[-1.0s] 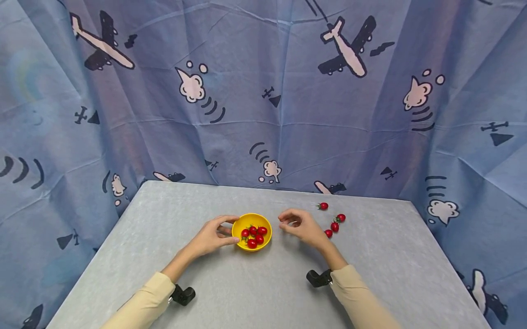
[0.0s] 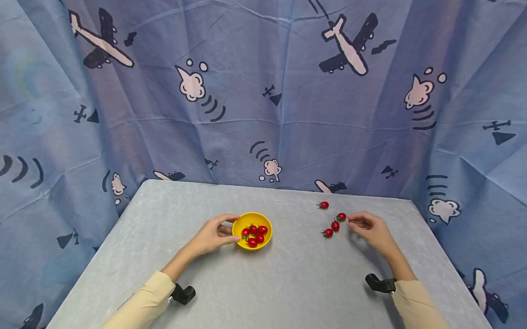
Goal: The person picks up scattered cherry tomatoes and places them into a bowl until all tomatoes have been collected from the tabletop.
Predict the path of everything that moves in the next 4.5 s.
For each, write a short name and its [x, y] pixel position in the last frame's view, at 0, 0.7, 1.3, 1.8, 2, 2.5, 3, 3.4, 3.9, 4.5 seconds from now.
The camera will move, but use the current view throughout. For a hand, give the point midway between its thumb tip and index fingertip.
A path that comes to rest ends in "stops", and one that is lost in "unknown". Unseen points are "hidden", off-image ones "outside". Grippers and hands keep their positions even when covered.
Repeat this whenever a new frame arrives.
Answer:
red cherry tomato: [342, 217] [342, 217] [342, 216] [343, 216] [343, 217] [344, 217] [346, 216] [346, 215] [344, 211] [317, 205]
right hand: [356, 221] [353, 215] [348, 214] [349, 216] [348, 217] [349, 217] [349, 215] [351, 214] [349, 210] [323, 205]

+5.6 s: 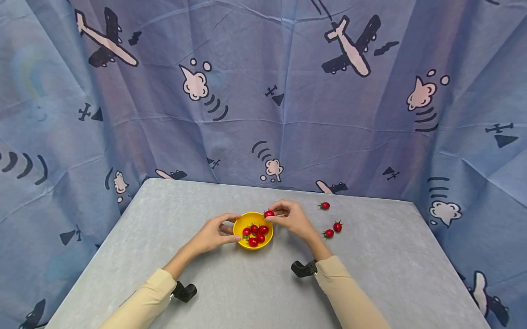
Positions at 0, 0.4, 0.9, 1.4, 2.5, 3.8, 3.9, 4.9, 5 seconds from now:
red cherry tomato: [269, 214] [256, 225] stops
red cherry tomato: [338, 227] [338, 227] [338, 227] [338, 227] [338, 227] [336, 222] [337, 221] [305, 213] [300, 214]
right hand: [277, 215] [275, 217] [301, 215] [332, 214] [351, 223] [343, 222] [343, 221] [312, 213] [307, 214]

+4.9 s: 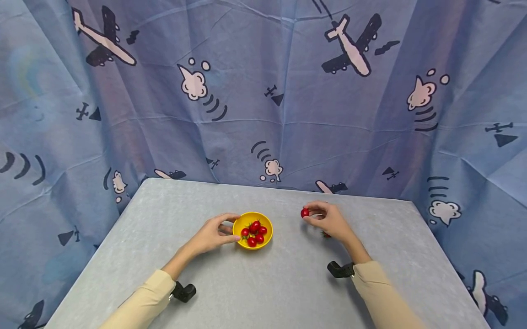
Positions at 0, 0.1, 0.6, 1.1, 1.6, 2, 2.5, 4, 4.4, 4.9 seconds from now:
red cherry tomato: [305, 213] [300, 214] [280, 219] [268, 223] [264, 235] stops
red cherry tomato: [329, 233] [329, 233] [329, 233] [329, 233] [329, 233] [329, 233] [329, 233] [329, 233] [329, 229] [319, 223]
right hand: [312, 213] [307, 214] [288, 220] [275, 224] [282, 222] [308, 220] [338, 222] [334, 234] [335, 230] [325, 224]

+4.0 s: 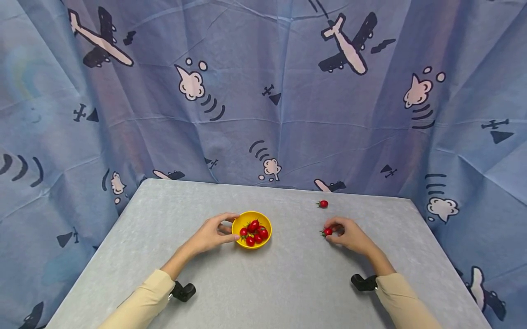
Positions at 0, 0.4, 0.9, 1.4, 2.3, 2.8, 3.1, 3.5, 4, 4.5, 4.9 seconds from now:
red cherry tomato: [328, 231] [328, 227] [318, 221] [302, 217] [270, 216] [263, 224] stops
right hand: [333, 232] [333, 229] [324, 223] [308, 218] [278, 218] [274, 220] [285, 218] [309, 220] [334, 212] [337, 209] [336, 205]

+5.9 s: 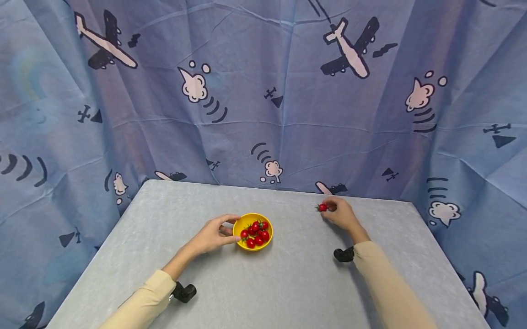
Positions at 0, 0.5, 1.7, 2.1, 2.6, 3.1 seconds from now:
red cherry tomato: [322, 207] [322, 207] [309, 210] [295, 211] [276, 218] [269, 223]
right hand: [330, 209] [330, 209] [318, 212] [303, 213] [285, 221] [277, 226]

